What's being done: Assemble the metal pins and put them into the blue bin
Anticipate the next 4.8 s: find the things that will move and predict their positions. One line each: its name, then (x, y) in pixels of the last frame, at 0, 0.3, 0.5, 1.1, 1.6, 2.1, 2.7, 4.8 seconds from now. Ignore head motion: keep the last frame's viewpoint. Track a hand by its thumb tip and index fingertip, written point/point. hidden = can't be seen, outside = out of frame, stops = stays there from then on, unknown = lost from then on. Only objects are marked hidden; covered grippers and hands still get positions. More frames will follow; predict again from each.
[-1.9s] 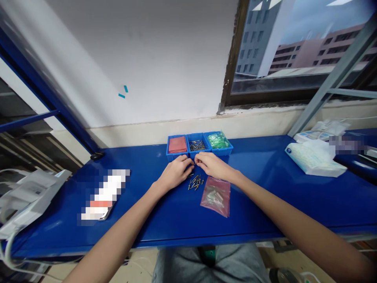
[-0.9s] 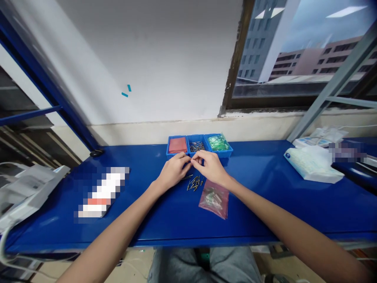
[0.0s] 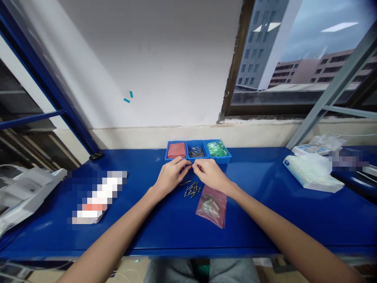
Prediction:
small metal pin: (192, 165) (191, 163) (192, 164) (192, 163) (192, 163) (192, 164) (195, 149) hidden
left hand: (190, 166)/(191, 165) (187, 163)/(191, 156) (189, 165)/(194, 161) (189, 164)/(191, 164) (190, 165)/(193, 163) (190, 166)/(192, 165) (186, 150)/(188, 144) (180, 167)/(184, 165)
right hand: (194, 165)/(196, 173) (192, 165)/(191, 172) (192, 165)/(194, 173) (192, 163)/(192, 164) (192, 166)/(192, 170) (193, 163)/(193, 166) (197, 148)/(197, 151) unknown

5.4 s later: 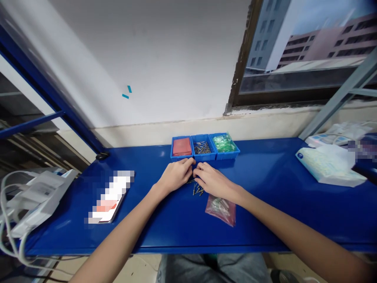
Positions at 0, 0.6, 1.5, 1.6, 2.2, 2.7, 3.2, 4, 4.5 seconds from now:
small metal pin: (196, 175) (199, 169) (199, 164) (200, 164) stops
left hand: (190, 167)/(194, 165) (193, 168)/(195, 168) (195, 166)/(198, 163) (194, 166)/(199, 161) (196, 169)/(197, 167) (200, 165)/(199, 162) (197, 167)/(198, 166) (195, 166)/(196, 165) (199, 167)/(199, 166)
right hand: (195, 177)/(195, 179) (205, 166)/(202, 169) (202, 166)/(202, 169) (202, 166)/(202, 171) (200, 173)/(198, 169) (198, 169)/(199, 171) (199, 169)/(199, 172) stops

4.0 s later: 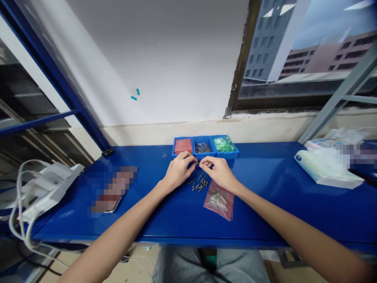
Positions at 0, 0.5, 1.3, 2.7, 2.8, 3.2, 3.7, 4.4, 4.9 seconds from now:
small metal pin: hidden hidden hidden hidden hidden hidden (195, 179) (194, 180) (192, 168)
left hand: (196, 163)/(197, 162) (200, 164)/(200, 163) (155, 169)/(155, 162) (200, 183)/(197, 175) (198, 185)/(194, 177) (196, 193)/(199, 175) (199, 184)/(197, 180) (194, 183)/(192, 181) (188, 173)/(188, 173)
right hand: (201, 165)/(199, 167) (202, 165)/(200, 167) (213, 160)/(212, 163) (210, 176)/(210, 180) (210, 176)/(209, 180) (206, 168)/(205, 172) (207, 169)/(206, 174) (209, 168)/(207, 173) (206, 170)/(205, 174)

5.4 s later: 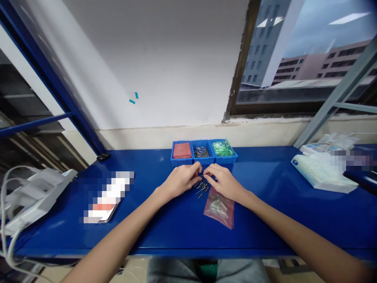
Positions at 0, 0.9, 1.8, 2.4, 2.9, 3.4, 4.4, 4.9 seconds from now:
small metal pin: (201, 175) (204, 174) (204, 174) (205, 171) (206, 169) (206, 168) (205, 161) hidden
left hand: (200, 178)/(200, 174) (201, 176)/(202, 175) (202, 174)/(204, 172) (203, 172)/(207, 169) (202, 172)/(205, 169) (202, 174)/(207, 170) (198, 166)/(200, 156) (197, 176)/(197, 173)
right hand: (205, 175)/(204, 179) (208, 175)/(209, 179) (205, 175)/(207, 181) (205, 173)/(204, 174) (205, 173)/(206, 179) (207, 169)/(205, 171) (212, 164)/(210, 168) (209, 165)/(205, 165)

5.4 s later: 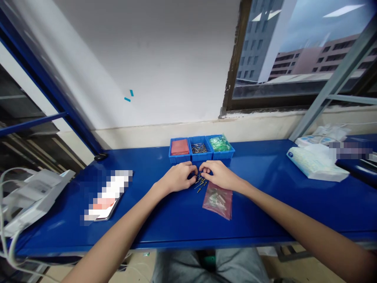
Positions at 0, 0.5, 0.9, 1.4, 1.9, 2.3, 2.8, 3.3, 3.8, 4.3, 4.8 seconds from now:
small metal pin: hidden (196, 172) (197, 172) (199, 167) (199, 166) (200, 163) (199, 165) (200, 163) (200, 163) (200, 166) (201, 162)
left hand: (195, 177)/(197, 175) (192, 173)/(193, 175) (193, 171)/(193, 174) (197, 168)/(200, 166) (197, 167)/(198, 167) (198, 164)/(200, 158) (198, 168)/(200, 164) (200, 165)/(202, 163) (198, 164)/(202, 157) (198, 166)/(199, 165) (199, 165)/(206, 157)
right hand: (203, 173)/(200, 174) (202, 172)/(200, 176) (203, 171)/(200, 175) (203, 169)/(202, 172) (200, 167)/(201, 171) (200, 166)/(198, 169) (202, 166)/(201, 171) (202, 165)/(200, 166) (202, 167)/(201, 171) stops

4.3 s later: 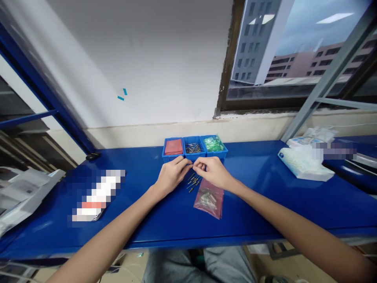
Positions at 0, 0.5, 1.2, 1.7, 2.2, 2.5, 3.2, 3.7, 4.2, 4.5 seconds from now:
left hand: (191, 165)/(191, 165) (191, 164)/(198, 156) (189, 166)/(198, 162) (190, 164)/(192, 162) (190, 163)/(193, 163) (190, 163)/(193, 161) (193, 162)/(190, 160) (191, 163)/(193, 161) stops
right hand: (195, 167)/(194, 170) (194, 165)/(194, 168) (196, 167)/(196, 172) (197, 164)/(197, 169) (192, 167)/(193, 171) (194, 162)/(193, 166) (192, 165)/(192, 171) (193, 164)/(193, 170) (194, 165)/(191, 164) (194, 163)/(191, 160)

